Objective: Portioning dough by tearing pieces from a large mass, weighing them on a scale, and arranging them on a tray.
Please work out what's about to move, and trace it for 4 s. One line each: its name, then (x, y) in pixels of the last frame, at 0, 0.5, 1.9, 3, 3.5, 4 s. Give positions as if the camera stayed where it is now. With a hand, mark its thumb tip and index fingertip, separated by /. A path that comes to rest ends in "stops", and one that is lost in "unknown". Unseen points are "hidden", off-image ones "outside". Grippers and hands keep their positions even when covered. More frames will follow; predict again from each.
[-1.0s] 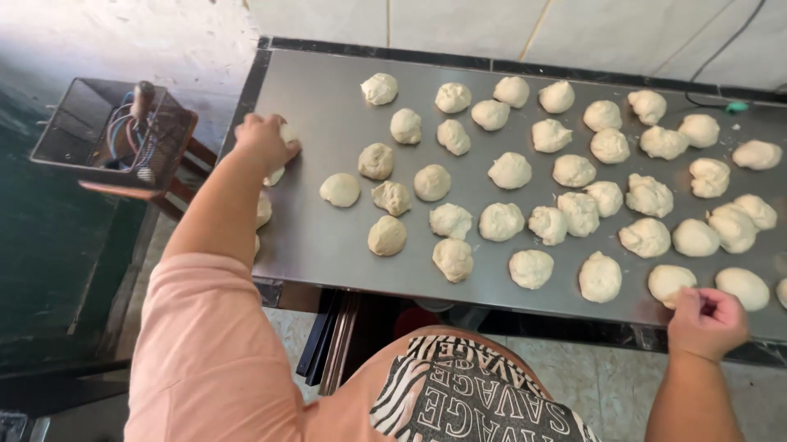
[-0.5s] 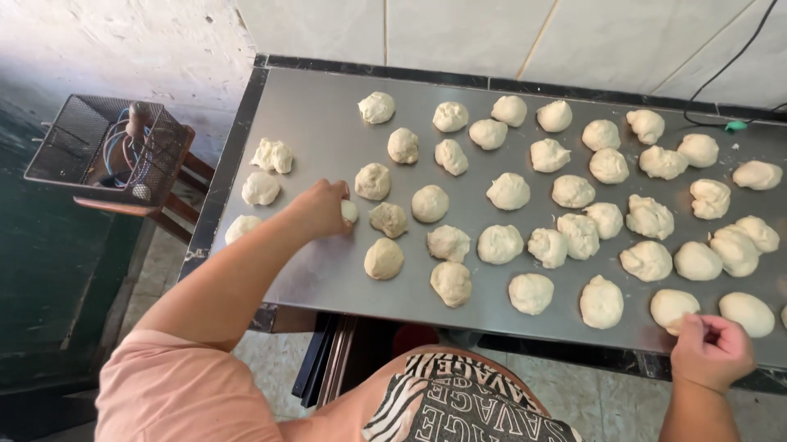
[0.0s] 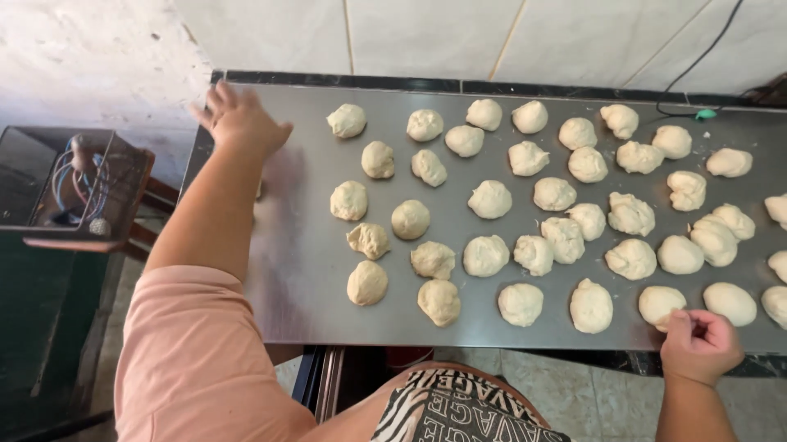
smooth dough ball: (284, 187) (243, 144) stops
pale dough ball: (347, 120) (296, 67) (244, 116) stops
smooth tan dough ball: (366, 282) (366, 282) (275, 307) (280, 301) stops
creased tan dough ball: (349, 200) (349, 200) (349, 200) (342, 204) (288, 203) (288, 203)
small dough ball: (378, 160) (378, 160) (378, 160) (378, 160) (378, 160) (282, 162)
left hand: (291, 126)/(251, 101) (300, 79)/(285, 64) (266, 304)/(218, 293) (140, 305)/(165, 303) stops
right hand: (679, 309)/(688, 314) (686, 307)/(693, 314) (567, 256)/(578, 250) (335, 214)/(313, 187) (302, 188)/(304, 158) (282, 169)/(279, 140)

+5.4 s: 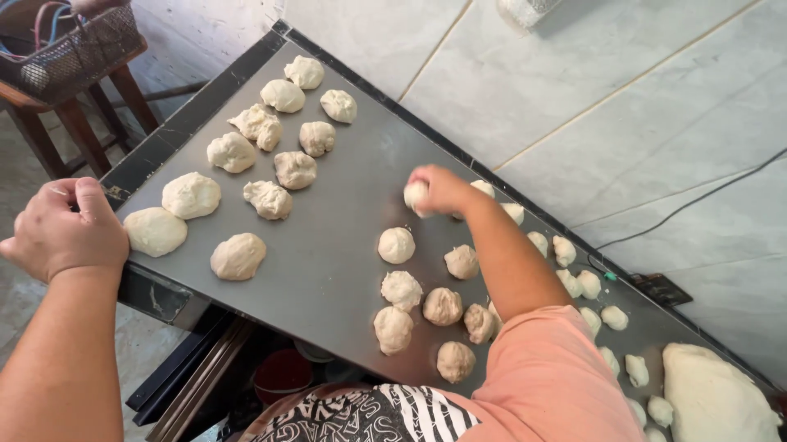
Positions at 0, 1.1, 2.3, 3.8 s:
oval dough ball: (417, 195) (376, 111) stops
pale dough ball: hidden (399, 137) (371, 147) (371, 147)
lumpy dough ball: (401, 290) (401, 290) (397, 294) (337, 217)
left hand: (82, 190)/(94, 197) (84, 190)/(93, 204) (89, 181)/(93, 195) (95, 177)/(112, 193)
right hand: (418, 200)/(411, 183) (401, 148)/(394, 131) (418, 301)/(380, 287) (428, 332)/(433, 277)

